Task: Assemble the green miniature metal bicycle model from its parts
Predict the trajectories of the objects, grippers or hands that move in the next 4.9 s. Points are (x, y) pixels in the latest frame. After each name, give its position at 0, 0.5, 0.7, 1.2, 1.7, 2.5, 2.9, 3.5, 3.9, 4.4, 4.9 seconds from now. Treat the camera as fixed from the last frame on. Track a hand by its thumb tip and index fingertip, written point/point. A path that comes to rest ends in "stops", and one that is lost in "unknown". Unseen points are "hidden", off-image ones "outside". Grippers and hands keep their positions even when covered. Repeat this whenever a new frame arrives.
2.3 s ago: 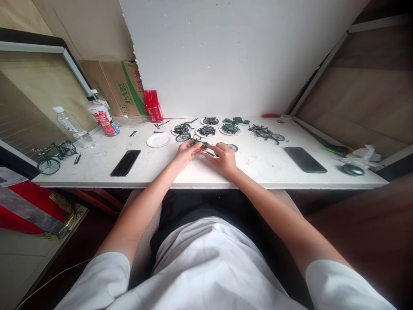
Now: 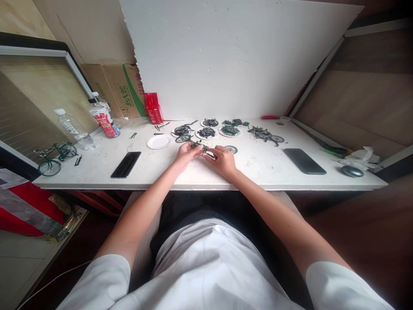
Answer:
miniature spoked bicycle wheel: (232, 149) (232, 149) (232, 149) (232, 149) (232, 149) (232, 149) (232, 149) (231, 145) (230, 145) (228, 135) (210, 145)
right hand: (204, 154)/(206, 151) (204, 154)/(206, 151) (204, 154)/(206, 151) (204, 152)/(207, 156) (205, 152)/(208, 158) (205, 152)/(209, 160) (226, 137)/(225, 140) (232, 145)/(231, 145) (233, 146)/(231, 145) (228, 138)/(226, 133) (215, 146)/(212, 142)

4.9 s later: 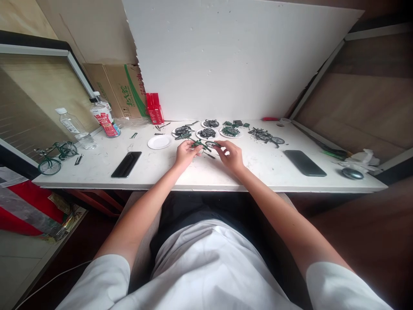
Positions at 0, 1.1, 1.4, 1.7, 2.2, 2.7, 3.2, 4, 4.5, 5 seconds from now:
right hand: (216, 147)/(213, 143) (212, 150)/(211, 149) (212, 151)/(211, 151) (212, 151)/(212, 152) (212, 150)/(213, 152) (211, 151)/(212, 153) (211, 150)/(213, 152) (211, 151)/(213, 152) (211, 152)/(212, 153) (212, 153)/(210, 150)

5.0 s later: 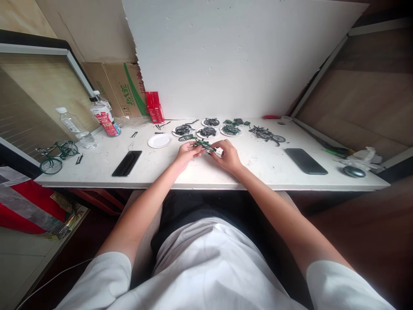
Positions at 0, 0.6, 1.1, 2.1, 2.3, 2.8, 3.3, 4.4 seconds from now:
left hand: (204, 146)/(199, 143) (205, 146)/(202, 144) (204, 146)/(199, 142) (205, 149)/(202, 143) (205, 149)/(201, 144) (206, 149)/(203, 144) (208, 153)/(206, 147) (208, 155)/(208, 146)
right hand: (212, 152)/(210, 149) (215, 153)/(210, 152) (218, 140)/(219, 140) (208, 152)/(207, 151) (208, 153)/(207, 151) (211, 149)/(209, 152) (212, 150)/(210, 153) (214, 150)/(213, 152)

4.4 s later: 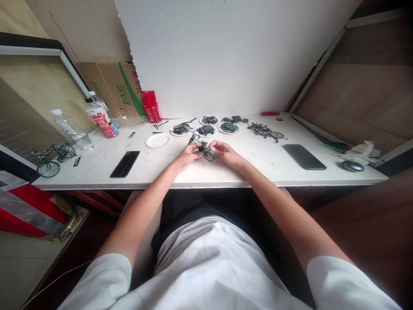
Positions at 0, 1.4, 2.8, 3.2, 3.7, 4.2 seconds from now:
miniature spoked bicycle wheel: (209, 154) (207, 152) (206, 147) (205, 148) (201, 146) (200, 146)
left hand: (207, 153)/(207, 145) (203, 151)/(201, 142) (204, 146)/(205, 146) (204, 145)/(203, 145) (199, 141)/(196, 145) (199, 140)/(196, 145)
right hand: (212, 149)/(211, 150) (210, 145)/(210, 151) (212, 142)/(210, 143) (211, 142)/(210, 147) (219, 142)/(220, 144) (220, 147)/(221, 153)

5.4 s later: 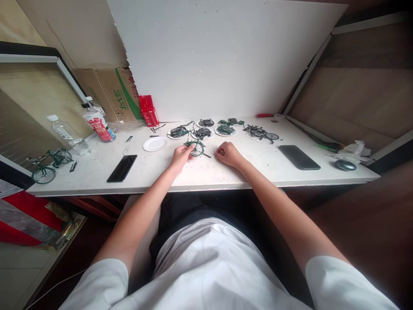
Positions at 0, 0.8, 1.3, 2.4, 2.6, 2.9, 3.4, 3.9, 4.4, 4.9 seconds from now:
right hand: (215, 153)/(218, 155) (218, 142)/(220, 147) (217, 147)/(216, 150) (213, 152)/(211, 155) (212, 152)/(211, 155) (211, 154)/(211, 155) (212, 153)/(213, 156) (212, 151)/(212, 153) (217, 145)/(214, 146) (214, 140)/(214, 142)

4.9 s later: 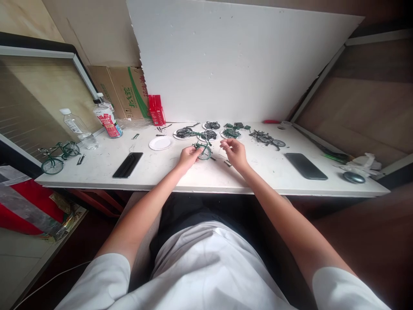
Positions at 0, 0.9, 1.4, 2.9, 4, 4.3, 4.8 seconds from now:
right hand: (221, 142)/(220, 145) (213, 149)/(214, 151) (211, 151)/(212, 153) (208, 156)/(209, 156) (209, 153)/(210, 154) (209, 154)/(211, 154) (208, 156)/(218, 155)

